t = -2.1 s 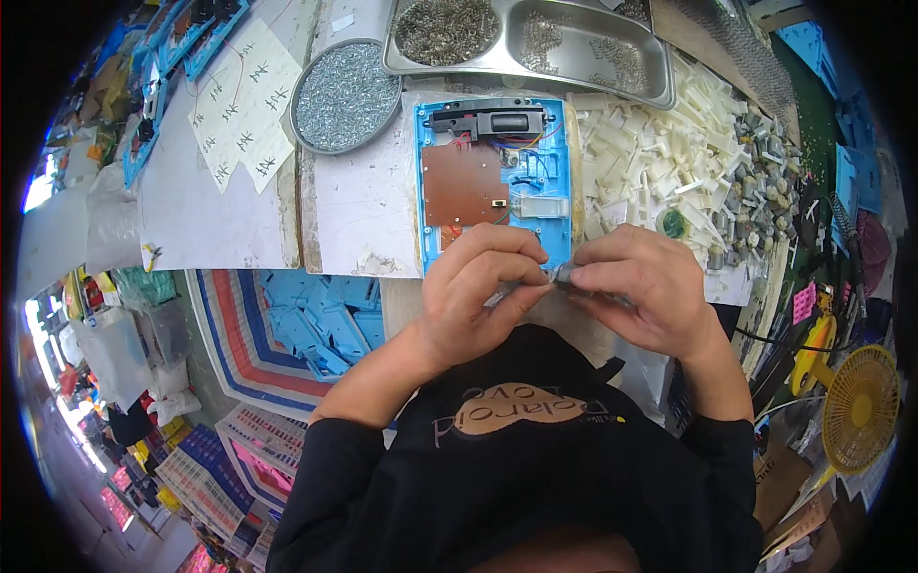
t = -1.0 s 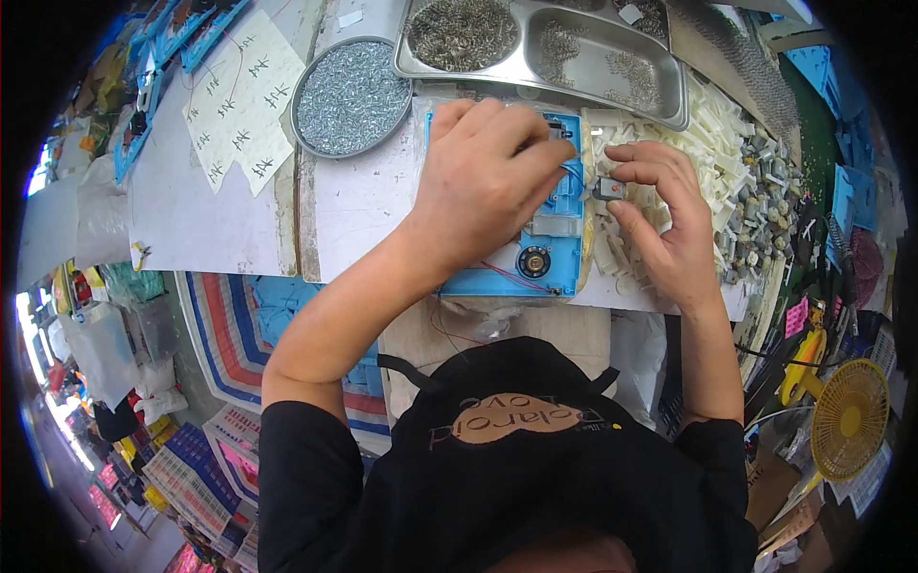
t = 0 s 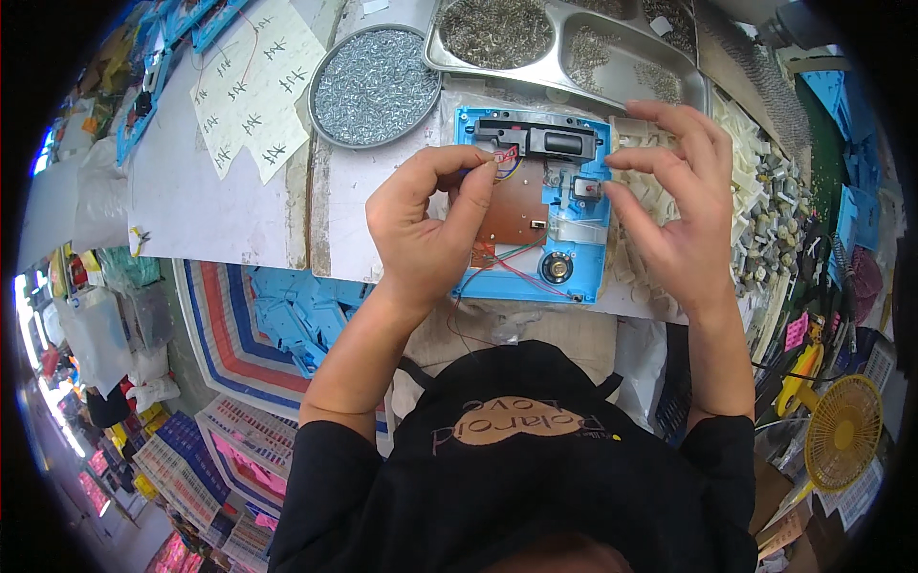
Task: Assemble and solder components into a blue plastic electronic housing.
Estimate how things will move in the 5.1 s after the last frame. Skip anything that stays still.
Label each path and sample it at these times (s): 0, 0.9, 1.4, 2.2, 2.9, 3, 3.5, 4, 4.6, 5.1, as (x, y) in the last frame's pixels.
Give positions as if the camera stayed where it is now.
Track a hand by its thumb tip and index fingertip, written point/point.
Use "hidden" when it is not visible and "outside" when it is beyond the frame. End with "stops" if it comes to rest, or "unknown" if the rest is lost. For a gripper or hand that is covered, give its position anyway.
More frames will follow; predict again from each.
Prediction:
black-handled soldering iron: hidden hidden hidden hidden (835, 332) (797, 342) (690, 283) (681, 277) (680, 276) (696, 285)
left hand: (486, 174)/(482, 164) (451, 156)/(445, 148) (568, 189)/(590, 162) (543, 182)/(546, 181) (555, 196)/(560, 182) (562, 199)/(567, 184) (567, 192)/(571, 179) stops
right hand: (618, 189)/(625, 166) (556, 178)/(558, 165) (603, 186)/(615, 173) (821, 330)/(821, 325) (827, 356)/(831, 347) (798, 345)/(803, 330) (666, 280)/(689, 254) (656, 278)/(679, 249) (655, 276)/(678, 251) (671, 286)/(698, 262)

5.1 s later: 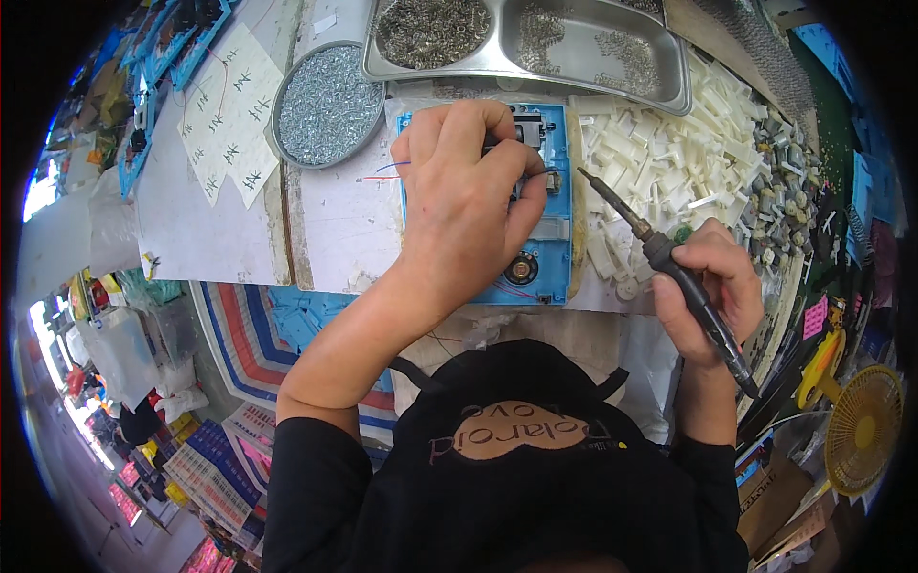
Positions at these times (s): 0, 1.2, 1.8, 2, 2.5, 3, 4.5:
black-handled soldering iron: (680, 278) (677, 283) (656, 283) (656, 287) (673, 287) (678, 286) (583, 142)
left hand: (529, 184)/(529, 170) (531, 204)/(530, 190) (530, 202)/(529, 190) (533, 200)/(530, 189) (532, 198)/(530, 187) (530, 198)/(526, 187) (495, 165)/(490, 156)
right hand: (651, 280)/(680, 251) (650, 288)/(676, 260) (631, 286)/(653, 259) (631, 289)/(654, 263) (646, 287)/(671, 262) (651, 288)/(677, 264) (524, 176)/(541, 81)

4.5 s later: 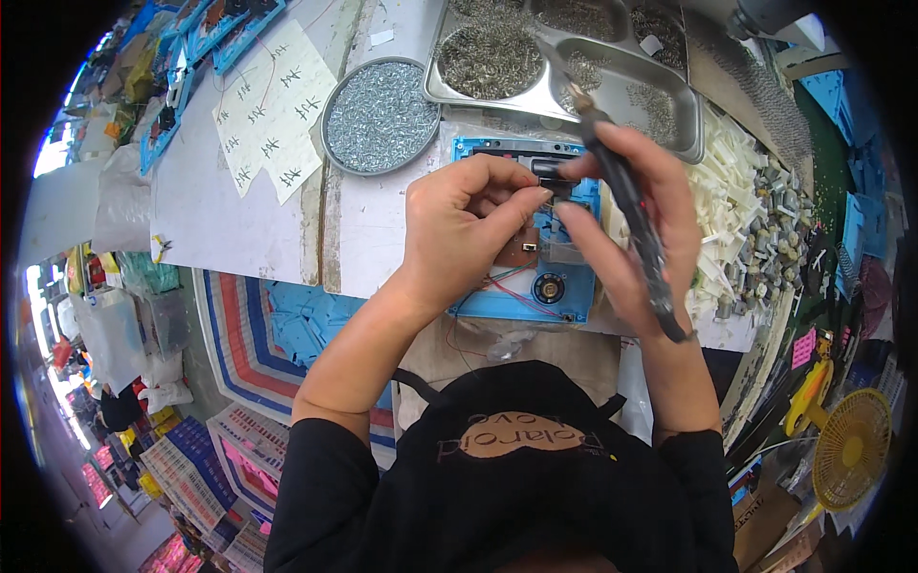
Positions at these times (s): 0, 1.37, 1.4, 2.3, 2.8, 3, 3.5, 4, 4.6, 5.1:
black-handled soldering iron: (620, 183) (631, 278) (629, 276) (633, 269) (631, 264) (631, 264) (642, 276) (650, 279) (717, 282) (662, 230)
bunch of thin red, blue and yellow wires: (545, 186) (530, 188) (530, 188) (527, 189) (528, 188) (529, 187) (528, 187) (530, 186) (511, 186) (511, 186)
pair of thin green wires: hidden (488, 286) (488, 286) (488, 286) hidden hidden hidden hidden hidden (568, 244)
left hand: (537, 194)/(533, 186) (519, 195)/(510, 188) (519, 194)/(510, 187) (522, 193)/(508, 185) (522, 193)/(510, 185) (521, 193)/(510, 185) (520, 192)/(509, 184) (519, 191)/(508, 186) (559, 243)/(565, 232) (562, 242)/(566, 233)
right hand: (566, 207)/(594, 129) (609, 284)/(621, 252) (607, 283)/(619, 250) (614, 274)/(615, 247) (612, 268)/(612, 237) (613, 267)/(612, 239) (624, 280)/(626, 251) (628, 286)/(638, 255) (697, 293)/(726, 253) (627, 251)/(655, 196)

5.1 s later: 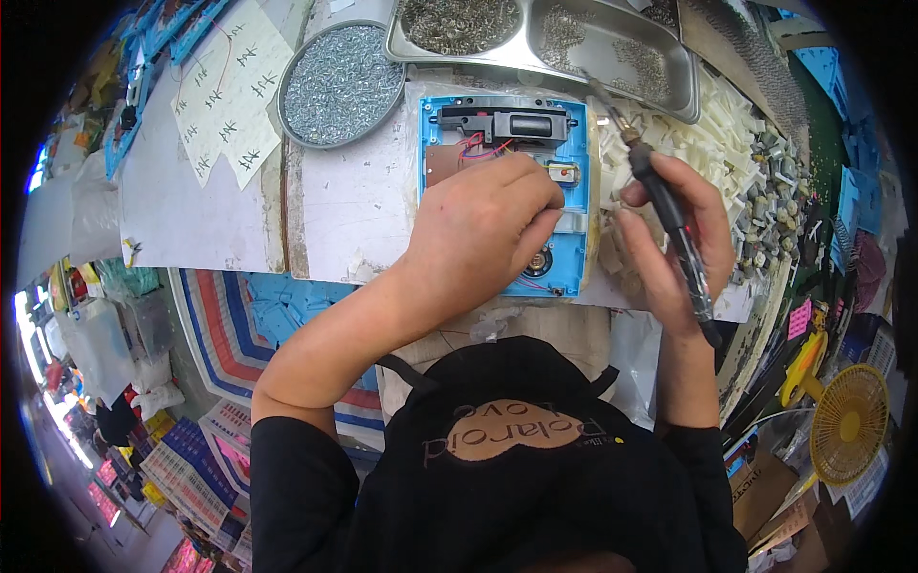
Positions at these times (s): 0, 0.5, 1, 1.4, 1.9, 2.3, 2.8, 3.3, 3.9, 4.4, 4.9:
black-handled soldering iron: (658, 193) (705, 208) (706, 293) (659, 291) (650, 288) (679, 290) (664, 292) (652, 287) (841, 341) (852, 296) hidden
pair of thin green wires: (554, 209) (549, 203) (534, 230) (532, 238) (532, 239) (532, 238) (544, 244) hidden hidden hidden hidden
left hand: (547, 207)/(552, 198) (544, 204)/(549, 191) (519, 239)/(523, 225) (512, 239)/(519, 227) (517, 238)/(525, 225) (511, 237)/(520, 225) (514, 244)/(521, 235) (511, 252)/(521, 238) (490, 247)/(504, 236) (480, 241)/(516, 222) (485, 246)/(529, 227)
right hand: (620, 216)/(650, 156) (671, 226)/(708, 175) (689, 308)/(693, 269) (639, 297)/(641, 272) (631, 292)/(630, 270) (661, 299)/(663, 267) (645, 301)/(646, 272) (634, 294)/(635, 269) (851, 337)/(850, 333) (853, 285)/(851, 278) (575, 175)/(599, 175)

